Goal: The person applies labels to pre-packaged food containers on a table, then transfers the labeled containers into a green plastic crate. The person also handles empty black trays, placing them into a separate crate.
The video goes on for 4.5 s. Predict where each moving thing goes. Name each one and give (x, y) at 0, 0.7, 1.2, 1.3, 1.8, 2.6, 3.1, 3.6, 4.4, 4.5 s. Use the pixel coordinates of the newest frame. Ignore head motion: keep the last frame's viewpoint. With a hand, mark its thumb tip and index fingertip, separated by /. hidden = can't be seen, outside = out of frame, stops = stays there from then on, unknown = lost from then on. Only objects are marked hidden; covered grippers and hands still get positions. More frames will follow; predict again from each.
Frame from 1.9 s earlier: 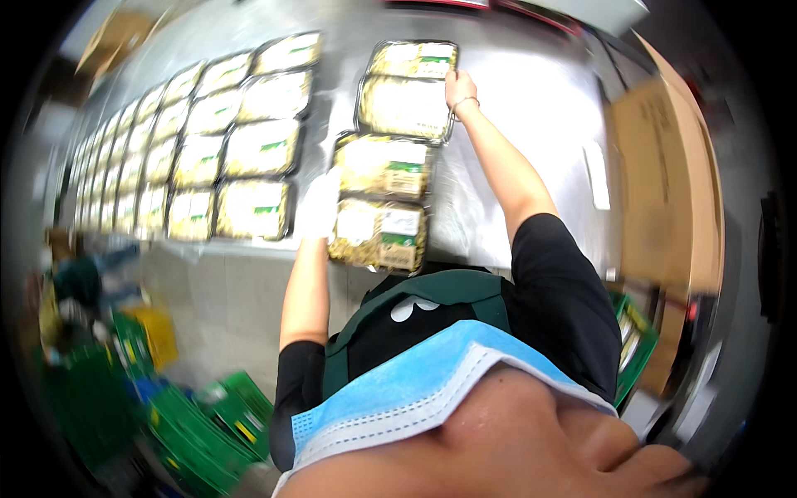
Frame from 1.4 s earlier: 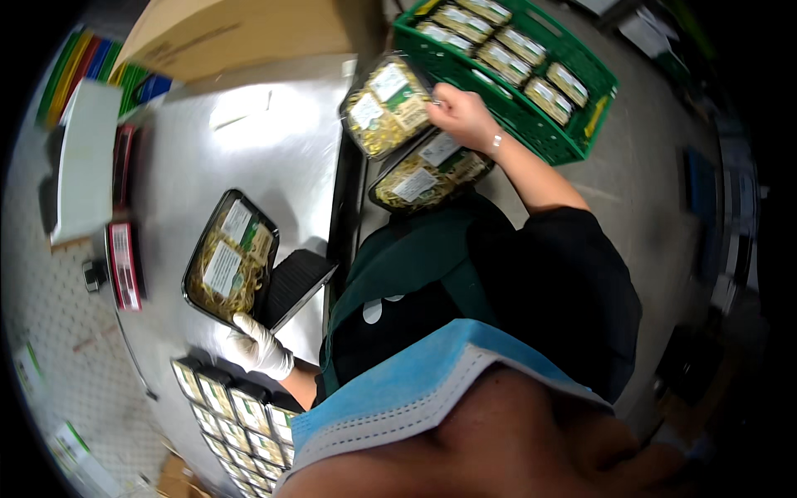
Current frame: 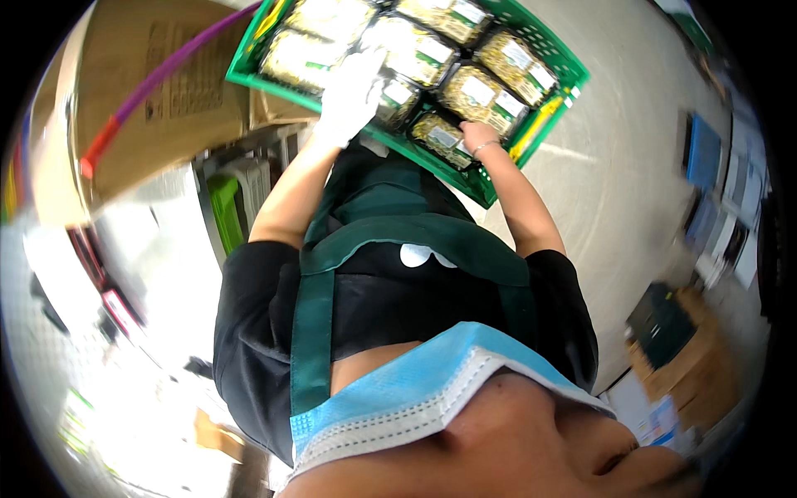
black tray of bean sprouts: (443, 139) (507, 32) hidden hidden hidden hidden hidden hidden hidden hidden
black tray of bean sprouts: (411, 51) outside stops
black tray of bean sprouts: (256, 183) (256, 183) (256, 183) (256, 183) (256, 183) (183, 266) (526, 36) (485, 41) (518, 36) (517, 31)
black tray of bean sprouts: (303, 191) (303, 191) (303, 191) (303, 191) (303, 191) (234, 282) (482, 108) (464, 79) (467, 49) (467, 49)
black tray of bean sprouts: (377, 207) (377, 207) (377, 207) (377, 207) (377, 207) (217, 356) (239, 408) outside outside outside
black tray of bean sprouts: (435, 204) (435, 204) (435, 204) (435, 204) (435, 204) (260, 367) (287, 413) (378, 26) outside outside
left hand: (353, 105)/(357, 80) (394, 264)/(395, 267) (411, 336)/(415, 333) (376, 349)/(374, 348) (254, 402)/(244, 404) (221, 374)/(209, 380) (227, 396)/(235, 397) outside/(308, 3) outside outside
right hand: (449, 143)/(447, 141) (486, 55)/(497, 55) (372, 84)/(366, 69) (307, 184)/(289, 177) (160, 337)/(152, 323) (196, 311)/(207, 295) (554, 107)/(556, 121) (510, 62)/(513, 75) (544, 32)/(549, 41) (544, 26)/(550, 35)

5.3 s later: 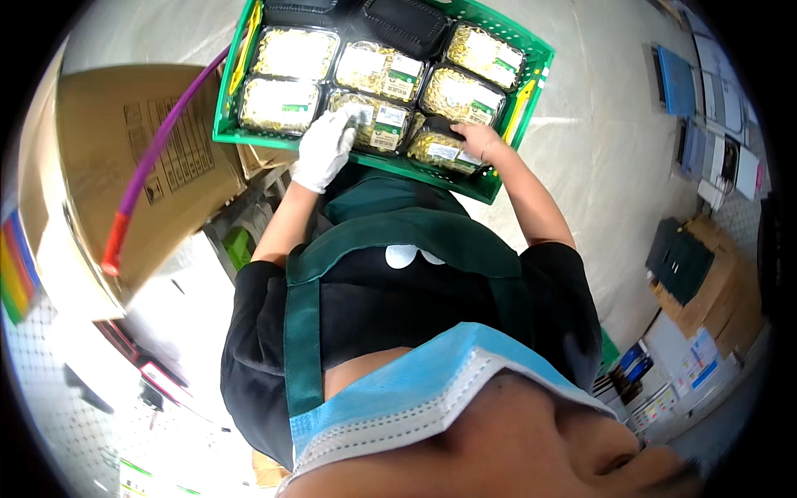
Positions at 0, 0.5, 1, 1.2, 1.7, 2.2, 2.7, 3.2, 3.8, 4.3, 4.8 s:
black tray of bean sprouts: hidden hidden hidden (256, 433) (245, 422) (235, 393) (269, 261) (246, 205) (246, 205) (246, 205) hidden
black tray of bean sprouts: (271, 415) (271, 415) (271, 415) (271, 415) (264, 415) (274, 364) (371, 207) (369, 118) (369, 118) (369, 118) hidden
black tray of bean sprouts: (301, 425) (301, 425) (301, 425) (301, 425) (289, 421) (288, 421) (274, 371) (295, 343) (296, 314) (347, 290) hidden
black tray of bean sprouts: (327, 417) (327, 417) (327, 417) (327, 417) (318, 410) (319, 407) (317, 385) (321, 364) (313, 321) hidden hidden
left hand: (350, 130)/(353, 107) (308, 314)/(293, 308) (314, 441)/(310, 447) (307, 433)/(303, 440) (309, 427)/(302, 428) (303, 430)/(305, 426) (279, 400)/(285, 398) (295, 371)/(298, 385) (255, 333)/(254, 332) (295, 294)/(262, 283) (334, 342)/(322, 342)
right hand: (465, 144)/(454, 128) (419, 119)/(421, 113) (271, 395)/(269, 389) (260, 413)/(259, 407) (240, 412)/(239, 404) (235, 370)/(237, 358) (298, 216)/(299, 207) (293, 140)/(288, 129) (360, 139)/(365, 102) (374, 275)/(336, 231) (347, 161)/(344, 139)

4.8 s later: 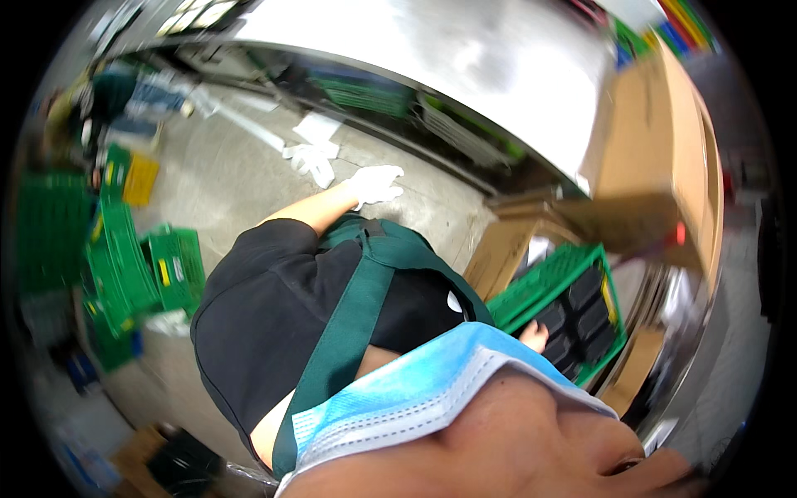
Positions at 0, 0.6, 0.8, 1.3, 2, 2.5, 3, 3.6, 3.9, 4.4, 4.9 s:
green plastic crate: (563, 317) (563, 317) (563, 317) (563, 317) (563, 317) (563, 317) (563, 317) (436, 158) (437, 149) (448, 178) (353, 245)
black tray of bean sprouts: hidden hidden outside outside (401, 142) (407, 89) (404, 185) (403, 207) hidden hidden hidden
black tray of bean sprouts: hidden hidden outside outside (344, 176) (315, 95) (371, 133) (371, 133) hidden hidden hidden
black tray of bean sprouts: (202, 22) (202, 22) (202, 22) (202, 22) (229, 90) outside (313, 9) (349, 98) hidden hidden hidden
left hand: (399, 192)/(400, 173) (244, 185)/(241, 185) (238, 203)/(234, 208) (213, 47)/(215, 49) (225, 118)/(237, 117) (306, 6)/(323, 9) (294, 15)/(321, 13) (376, 81)/(381, 87) (511, 73)/(501, 73) (497, 117)/(489, 110) (375, 159)/(380, 149)
right hand: (534, 322)/(542, 325) (306, 44)/(313, 39) outside outside (399, 162)/(406, 176) (366, 73)/(365, 93) (362, 174)/(361, 175) (341, 183)/(335, 201) (357, 178)/(354, 181) (326, 180)/(327, 186) (202, 233)/(204, 237)

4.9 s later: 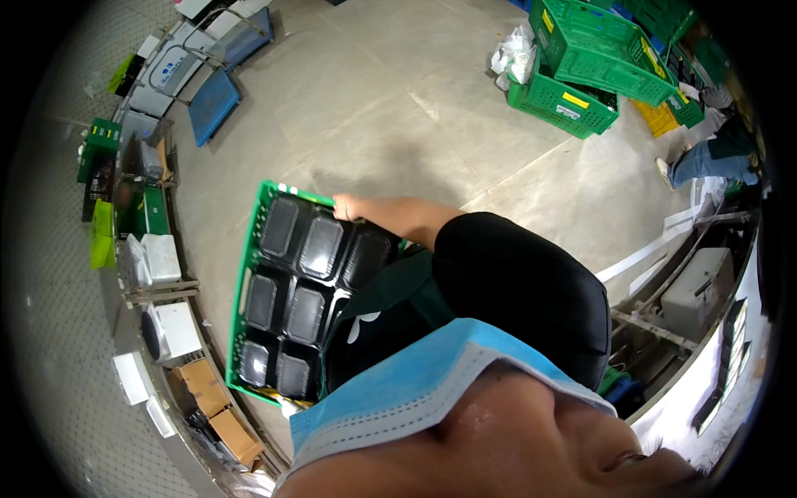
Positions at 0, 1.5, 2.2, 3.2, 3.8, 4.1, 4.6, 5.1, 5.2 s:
green plastic crate: (311, 296) outside outside (577, 7) (570, 10) (567, 17) (572, 8) stops
left hand: (275, 389)/(289, 392) outside outside outside outside outside outside outside outside
right hand: (332, 212)/(335, 207) outside (590, 8)/(596, 19) (618, 48)/(619, 53) (600, 44)/(603, 48) (596, 40)/(600, 47) outside outside outside

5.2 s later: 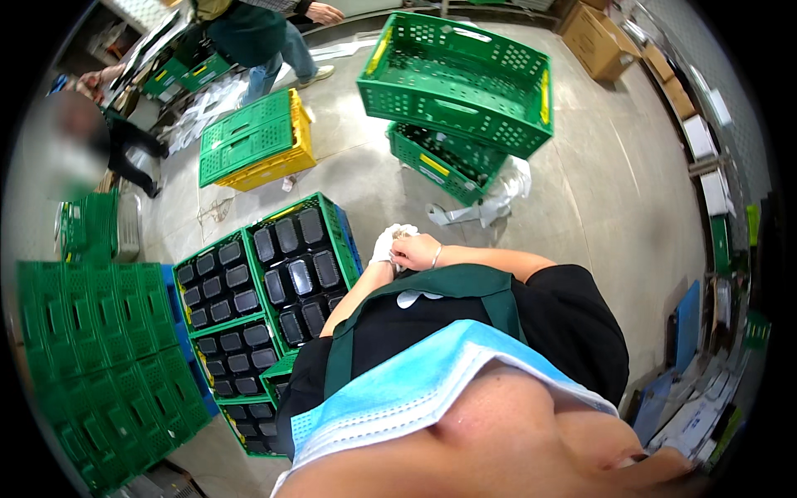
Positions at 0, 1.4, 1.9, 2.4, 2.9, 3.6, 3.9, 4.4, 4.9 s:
left hand: (403, 227)/(410, 225) (628, 210)/(625, 203) (562, 155)/(558, 155) (538, 182)/(530, 188) (536, 69)/(530, 73) (535, 26)/(530, 30) outside outside outside
right hand: (395, 260)/(397, 255) (622, 213)/(622, 216) (621, 172)/(618, 172) (629, 150)/(628, 153) (631, 105)/(632, 109) outside outside outside outside

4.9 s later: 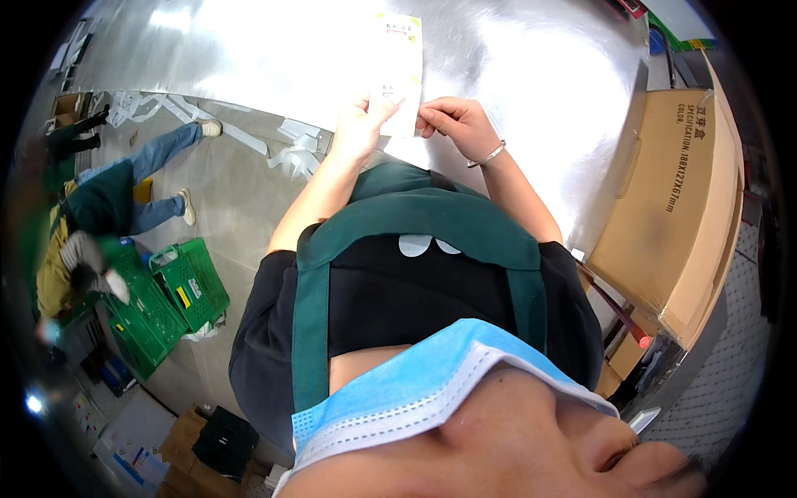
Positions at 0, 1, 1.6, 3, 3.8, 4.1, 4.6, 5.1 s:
strip of printed labels: (397, 72) (358, 76) (341, 79) (250, 300) (268, 441) (243, 439) (230, 455) (197, 454)
left hand: (400, 96)/(404, 89) (370, 100)/(378, 97) (354, 106)/(360, 100) (285, 282)/(273, 272) (280, 436)/(277, 432) (283, 452)/(283, 449) (276, 466)/(272, 460) (218, 450)/(219, 451)
right hand: (425, 112)/(419, 115) (398, 117)/(396, 111) (417, 109)/(419, 110) (287, 231)/(286, 233) (250, 385)/(247, 388) (215, 399)/(213, 401) (209, 429)/(209, 432) (190, 437)/(189, 440)

